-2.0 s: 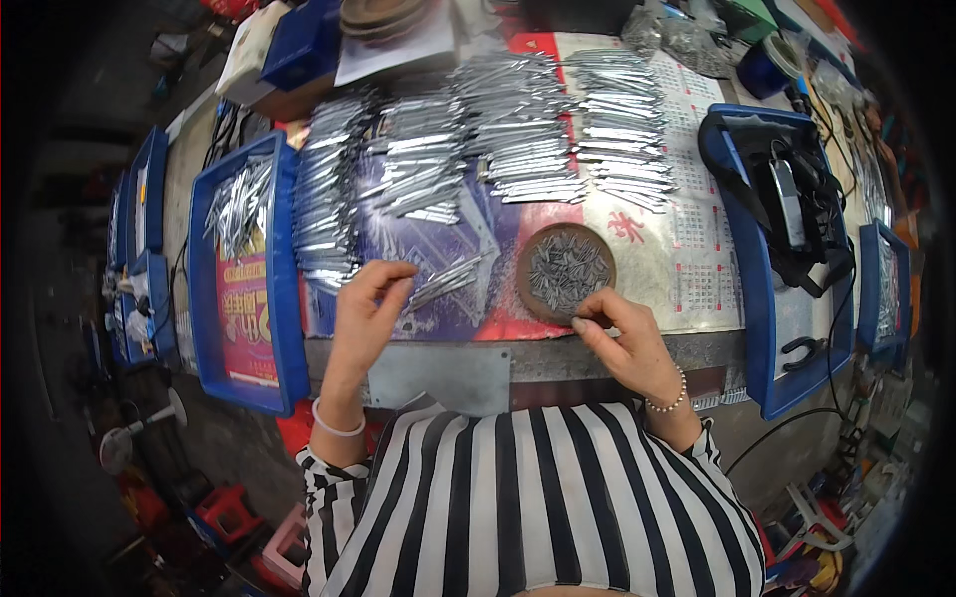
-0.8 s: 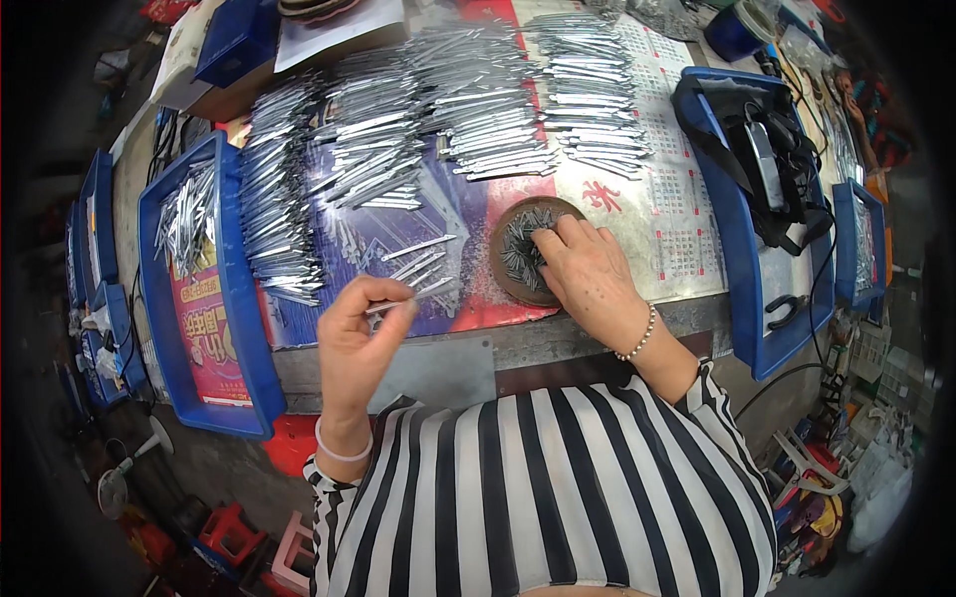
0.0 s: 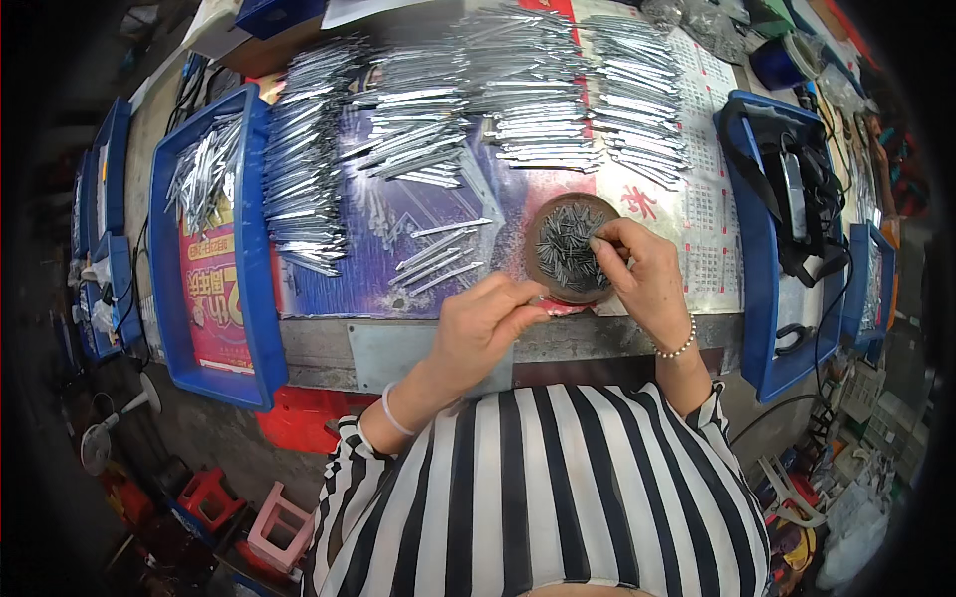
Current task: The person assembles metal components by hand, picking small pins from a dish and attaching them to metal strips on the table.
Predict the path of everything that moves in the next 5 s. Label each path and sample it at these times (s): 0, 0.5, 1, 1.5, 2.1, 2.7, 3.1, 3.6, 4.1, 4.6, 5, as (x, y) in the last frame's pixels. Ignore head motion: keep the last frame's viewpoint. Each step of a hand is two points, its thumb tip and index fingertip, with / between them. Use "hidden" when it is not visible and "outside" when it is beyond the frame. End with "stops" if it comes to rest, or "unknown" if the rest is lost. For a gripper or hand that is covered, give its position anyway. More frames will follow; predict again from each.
silver metal strip: (535, 303) (559, 308) (561, 318) (556, 315) hidden hidden hidden hidden hidden hidden hidden
silver metal strip: (451, 227) (451, 227) (451, 227) (451, 227) (457, 221) (416, 261) (544, 306) (565, 316) (565, 320) (557, 322) (544, 321)
small metal pin: (592, 242) (577, 291) (572, 309) (564, 311) hidden hidden hidden hidden hidden hidden hidden
small metal pin: hidden hidden hidden hidden hidden hidden (593, 242) (588, 300) (586, 306) (567, 316) (557, 313)
left hand: (541, 312)/(541, 293) (550, 319)/(560, 302) (553, 330)/(557, 318) (549, 325)/(551, 316) (443, 228)/(435, 215) (427, 255)/(426, 246) (531, 317)/(530, 314) (557, 331)/(556, 315) (555, 333)/(550, 319) (555, 336)/(545, 323) (538, 333)/(531, 322)
right hand: (599, 247)/(600, 238) (589, 284)/(586, 282) (577, 301)/(576, 300) (572, 310)/(572, 306) (600, 285)/(605, 268) (588, 256)/(591, 249) (602, 253)/(602, 245) (599, 288)/(594, 289) (595, 292)/(591, 294) (575, 311)/(578, 314) (567, 312)/(565, 311)

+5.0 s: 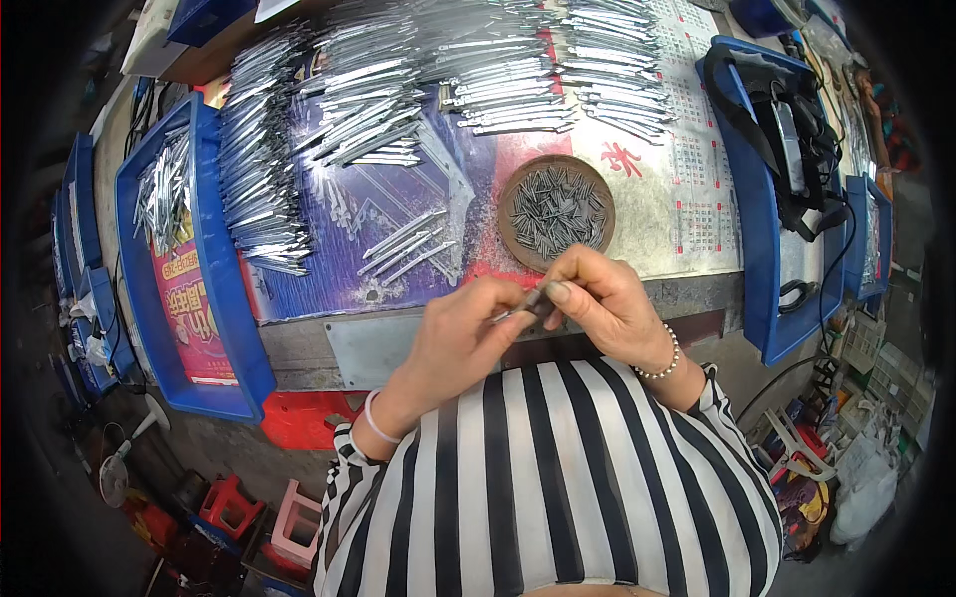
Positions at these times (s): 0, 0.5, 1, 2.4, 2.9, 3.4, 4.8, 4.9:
silver metal strip: (397, 234) (405, 226) (387, 223) (515, 302) (540, 314) (536, 299) (545, 326) (544, 327)
small metal pin: hidden hidden hidden (575, 214) (569, 218) (568, 283) (557, 317) (556, 317)
left hand: (523, 313)/(514, 302) (395, 232)/(395, 214) (377, 245)/(367, 230) (506, 316)/(523, 296) (511, 323)/(512, 310) (522, 321)/(518, 303) (532, 346)/(529, 329) (533, 345)/(530, 328)
right hand: (552, 289)/(550, 288) (557, 300)/(559, 292) (582, 267)/(584, 255) (582, 221)/(591, 211) (577, 222)/(588, 213) (585, 280)/(580, 271) (561, 309)/(563, 310) (561, 309)/(564, 311)

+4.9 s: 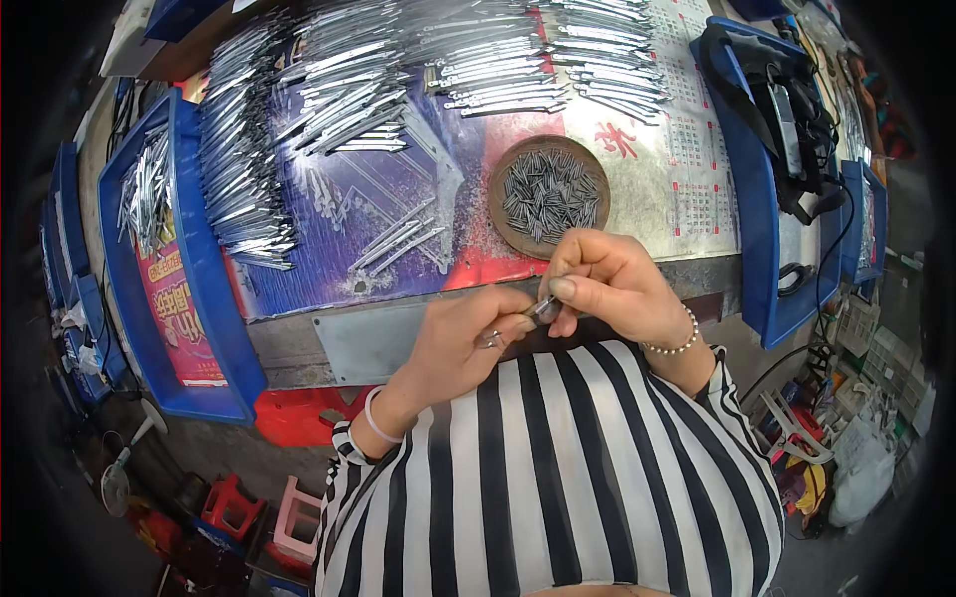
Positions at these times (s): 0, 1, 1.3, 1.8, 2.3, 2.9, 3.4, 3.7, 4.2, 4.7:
silver metal strip: (394, 230) (415, 199) (350, 201) (504, 273) (530, 269) (537, 277) (542, 282) (540, 281) (534, 284) (542, 291)
small metal pin: hidden hidden hidden (564, 193) (566, 205) (552, 260) (554, 265) (550, 269) (541, 275) (555, 282)
left hand: (527, 329)/(523, 311) (416, 206)/(403, 194) (380, 207)/(366, 212) (505, 295)/(490, 275) (535, 291)/(517, 283) (535, 297)/(518, 290) (540, 302)/(522, 294) (539, 302)/(519, 297) (535, 303)/(516, 298) (539, 314)/(518, 302)
right hand: (554, 290)/(558, 292) (571, 252)/(574, 236) (571, 209)/(572, 197) (572, 198)/(576, 189) (578, 208)/(569, 188) (562, 251)/(556, 251) (565, 250)/(560, 252) (558, 256)/(557, 258) (548, 270)/(551, 265) (564, 269)/(559, 266)

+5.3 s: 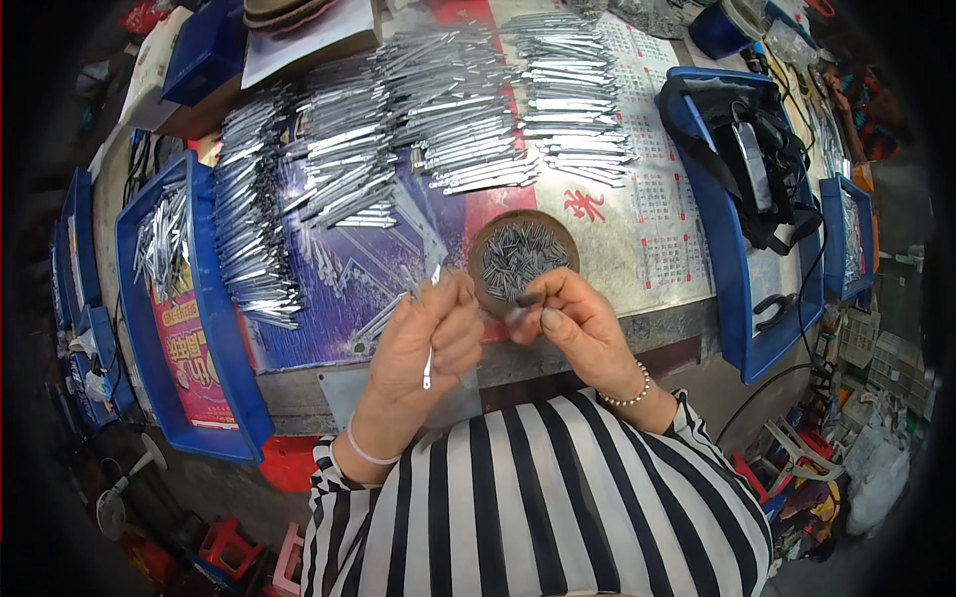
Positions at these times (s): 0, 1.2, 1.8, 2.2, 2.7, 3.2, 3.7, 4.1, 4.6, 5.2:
silver metal strip: hidden hidden hidden (389, 313) (389, 313) (389, 319) (375, 331) (443, 353) (475, 353) (469, 371)
small metal pin: hidden hidden hidden hidden hidden hidden (542, 268) (507, 323) (502, 334) (504, 349)
left hand: (451, 281)/(472, 304) (596, 114)/(584, 94) (499, 69)/(501, 58) (376, 285)/(378, 269) (401, 318)/(403, 292) (408, 317)/(401, 299) (407, 323)/(399, 313) (465, 344)/(469, 335) (486, 350)/(490, 343) (492, 364)/(493, 352)
right hand: (548, 310)/(522, 300) (583, 302)/(572, 278) (569, 312)/(563, 295) (558, 301)/(557, 284) (543, 269)/(534, 251) (542, 266)/(545, 257) (550, 273)/(554, 262) (516, 315)/(514, 304) (508, 328)/(509, 323) (510, 349)/(515, 345)

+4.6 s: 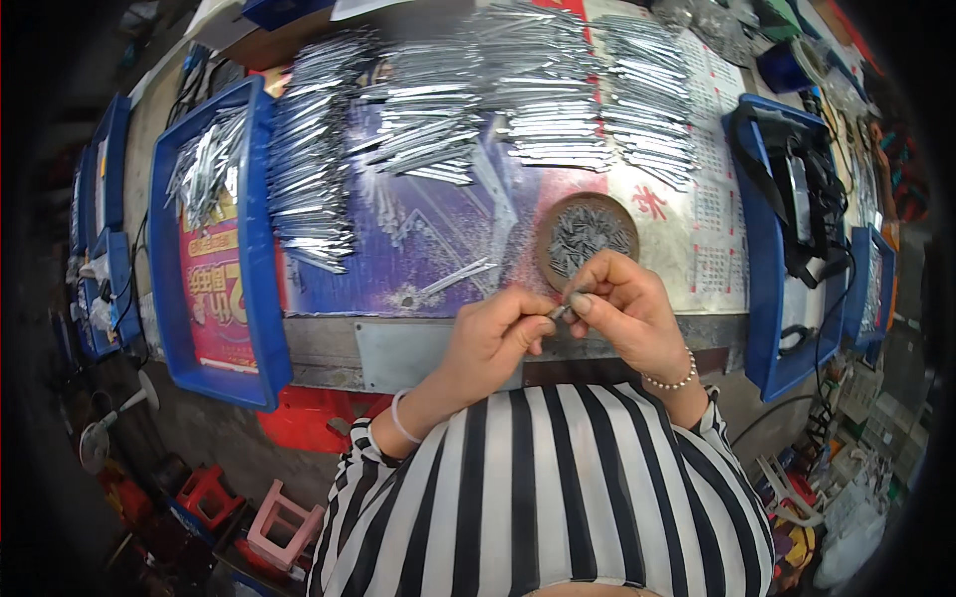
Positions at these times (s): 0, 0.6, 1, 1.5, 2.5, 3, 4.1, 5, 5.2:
silver metal strip: (556, 313) (548, 330) (549, 329) (563, 318) (448, 54) hidden hidden hidden hidden
silver metal strip: (454, 276) (454, 276) (454, 276) (454, 276) (470, 268) (478, 264) (546, 293) (570, 294) (568, 292)
small metal pin: (569, 304) (566, 321) (561, 323) (577, 311) hidden hidden hidden hidden hidden
small metal pin: hidden hidden hidden hidden hidden hidden (601, 247) (605, 270) (619, 273)
left hand: (545, 320)/(549, 314) (550, 335)/(552, 324) (544, 334)/(544, 323) (554, 325)/(557, 312) (438, 65)/(440, 52) (457, 284)/(469, 260) (538, 304)/(549, 289) (557, 305)/(566, 292) (550, 305)/(561, 292)
right hand: (577, 299)/(576, 296) (573, 322)/(576, 319) (569, 323)/(571, 323) (583, 307)/(583, 311) (578, 325)/(579, 319) (582, 302)/(585, 293) (610, 254)/(615, 245) (614, 273)/(611, 255) (627, 272)/(621, 262)

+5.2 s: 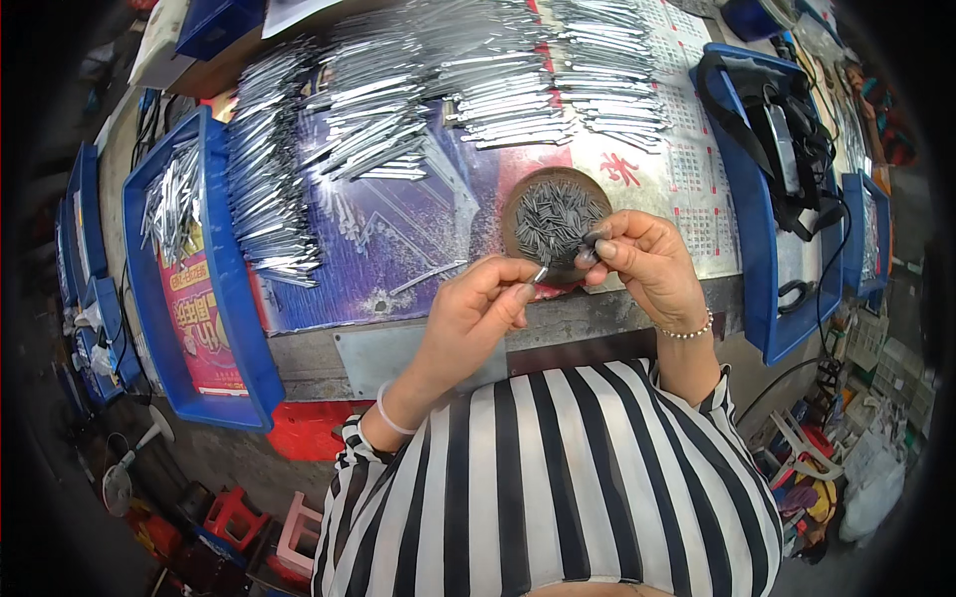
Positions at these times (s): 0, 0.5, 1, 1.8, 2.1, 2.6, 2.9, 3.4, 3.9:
silver metal strip: (538, 276) (532, 283) (519, 293) (541, 287) (549, 299) (552, 301) (556, 314) (560, 312) (555, 300)
small metal pin: (593, 248) (658, 321) hidden hidden hidden hidden hidden hidden hidden
small metal pin: hidden hidden (563, 230) (568, 253) (565, 287) (567, 293) (569, 308) (574, 304) hidden
left hand: (523, 292)/(534, 276) (521, 297)/(530, 281) (510, 307)/(517, 291) (527, 300)/(534, 286) (531, 304)/(536, 296) (533, 308)/(539, 299) (539, 319)/(541, 304) (544, 319)/(547, 313) (539, 308)/(545, 297)
right hand: (602, 247)/(593, 236) (666, 339)/(665, 319) (577, 236)/(582, 230) (573, 249)/(566, 245) (573, 285)/(568, 283) (574, 294)/(577, 275) (585, 303)/(581, 294) (585, 301)/(583, 297) (599, 261)/(570, 268)

